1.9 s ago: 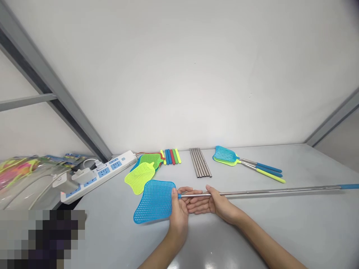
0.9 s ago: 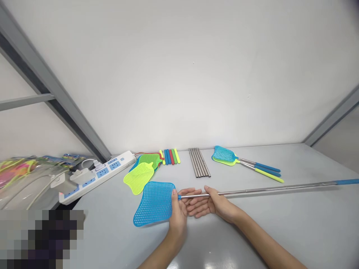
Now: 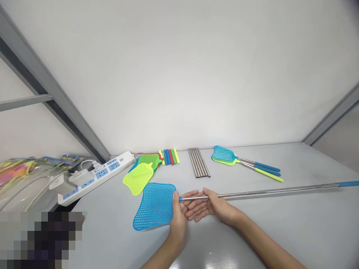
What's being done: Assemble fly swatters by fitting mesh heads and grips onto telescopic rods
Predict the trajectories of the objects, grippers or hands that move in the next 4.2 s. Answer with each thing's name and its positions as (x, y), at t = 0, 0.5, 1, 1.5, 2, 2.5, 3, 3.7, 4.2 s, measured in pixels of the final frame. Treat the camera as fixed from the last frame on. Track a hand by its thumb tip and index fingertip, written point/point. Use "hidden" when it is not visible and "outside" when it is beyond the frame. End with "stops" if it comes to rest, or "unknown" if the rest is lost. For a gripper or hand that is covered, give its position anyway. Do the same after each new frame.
blue fly swatter with extended telescopic rod: (238, 194) (237, 194) (238, 194) (236, 195) (236, 191) (236, 189) (227, 184) (230, 188) (229, 191)
left hand: (181, 190)/(196, 190) (181, 190)/(197, 193) (179, 190)/(195, 190) (176, 189)/(187, 193) (175, 190)/(184, 195) (177, 191)/(186, 196) (172, 188)/(181, 191) (172, 190)/(185, 198) (173, 196)/(187, 207)
right hand: (203, 186)/(191, 209) (203, 187)/(192, 211) (203, 186)/(191, 211) (201, 187)/(191, 209) (202, 186)/(199, 197) (209, 182)/(204, 192) (214, 178)/(206, 185) (207, 181)/(200, 199) (206, 185)/(207, 213)

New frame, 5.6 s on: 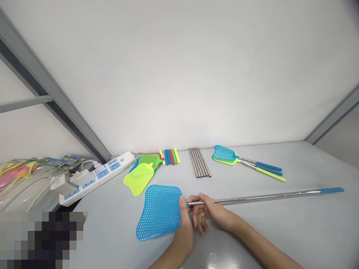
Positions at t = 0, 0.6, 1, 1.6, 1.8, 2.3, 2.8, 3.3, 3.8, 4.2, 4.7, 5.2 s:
blue fly swatter with extended telescopic rod: (238, 199) (236, 198) (234, 195) (236, 195) (236, 194) (235, 195) (233, 193) (228, 188) (228, 183) stops
left hand: (183, 197)/(192, 199) (184, 193)/(199, 199) (183, 193)/(196, 202) (183, 191)/(201, 204) (183, 191)/(202, 202) (184, 190)/(201, 201) (183, 190)/(195, 193) (178, 190)/(185, 194) (178, 189)/(184, 194) (175, 188)/(181, 192) stops
right hand: (198, 193)/(183, 206) (198, 192)/(187, 208) (197, 192)/(193, 204) (197, 195)/(201, 211) (197, 195)/(201, 211) (197, 192)/(191, 202) (199, 189)/(200, 203) (208, 178)/(214, 195) (219, 171)/(224, 186) (218, 171)/(211, 180) (216, 172)/(209, 178) (215, 173)/(208, 178)

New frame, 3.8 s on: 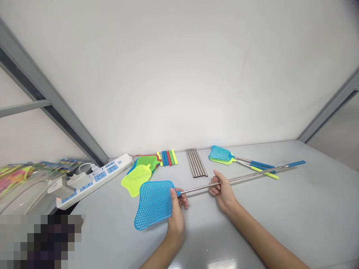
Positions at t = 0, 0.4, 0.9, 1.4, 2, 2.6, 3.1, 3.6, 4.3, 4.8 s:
blue fly swatter with extended telescopic rod: (223, 182) (222, 181) (222, 181) (222, 180) (217, 180) (219, 180) (216, 182) stops
right hand: (215, 171)/(219, 185) (214, 171)/(208, 180) (212, 172)/(205, 178) (211, 173)/(205, 178) (210, 171)/(201, 175) (207, 177)/(199, 181) (205, 176)/(196, 180) (205, 176)/(200, 177) (205, 177)/(199, 177) (205, 179)/(198, 178)

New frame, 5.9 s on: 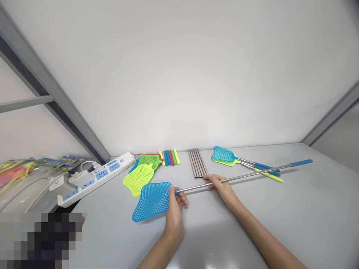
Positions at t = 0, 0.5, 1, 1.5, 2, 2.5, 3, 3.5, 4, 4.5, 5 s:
blue fly swatter with extended telescopic rod: (224, 181) (224, 181) (224, 181) (217, 179) (235, 196) (230, 189) (226, 187) (224, 187) (225, 186) (227, 180) (227, 178)
left hand: (175, 186)/(179, 192) (175, 185)/(178, 191) (175, 185)/(178, 192) (160, 187)/(169, 192) (165, 189)/(176, 196) (165, 189)/(176, 194) (165, 189)/(176, 194) (166, 189)/(176, 193) (165, 188)/(176, 193) (163, 185)/(172, 191) (171, 185)/(186, 196)
right hand: (211, 176)/(204, 177) (211, 176)/(202, 179) (210, 176)/(203, 183) (211, 179)/(214, 179) (200, 177)/(209, 179) (201, 176)/(210, 181) (201, 176)/(210, 179) (204, 177)/(207, 176) (206, 180)/(213, 178) (211, 173)/(215, 191) (209, 174)/(213, 196)

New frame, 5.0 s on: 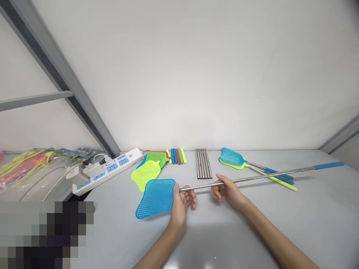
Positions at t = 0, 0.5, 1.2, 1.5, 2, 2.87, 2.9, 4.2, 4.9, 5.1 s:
blue fly swatter with extended telescopic rod: (236, 181) (237, 183) (233, 177) (237, 179) (236, 181) (232, 184) (232, 184) (225, 190) (223, 193) (224, 194)
left hand: (178, 183)/(192, 195) (182, 184)/(196, 198) (176, 183)/(181, 189) (178, 184)/(183, 190) (184, 184)/(188, 196) (186, 190)/(193, 198) (186, 190)/(193, 198) (184, 188)/(199, 192) (188, 191)/(205, 196) (189, 191)/(206, 195)
right hand: (217, 175)/(220, 198) (218, 179)/(222, 202) (231, 165)/(236, 180) (248, 162)/(244, 179) (242, 166)/(241, 180) (235, 169)/(234, 183) (235, 169)/(233, 183) (218, 185)/(208, 188) (213, 189)/(204, 193) (212, 190)/(202, 194)

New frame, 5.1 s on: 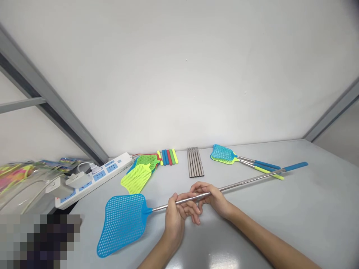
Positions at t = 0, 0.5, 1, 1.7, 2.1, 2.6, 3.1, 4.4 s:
blue fly swatter with extended telescopic rod: (213, 192) (214, 193) (215, 196) (207, 194) (211, 191) (214, 191) (209, 190) (219, 185)
left hand: (179, 193)/(196, 195) (182, 194)/(198, 197) (183, 195)/(200, 197) (184, 191)/(201, 193) (175, 188)/(189, 187) (183, 186)/(196, 182) (175, 183)/(185, 182) (164, 178)/(168, 171)
right hand: (202, 189)/(192, 194) (200, 192)/(189, 193) (199, 192)/(185, 191) (198, 186)/(185, 189) (197, 184)/(188, 192) (197, 184)/(187, 194) (198, 181)/(190, 191) (201, 181)/(204, 187)

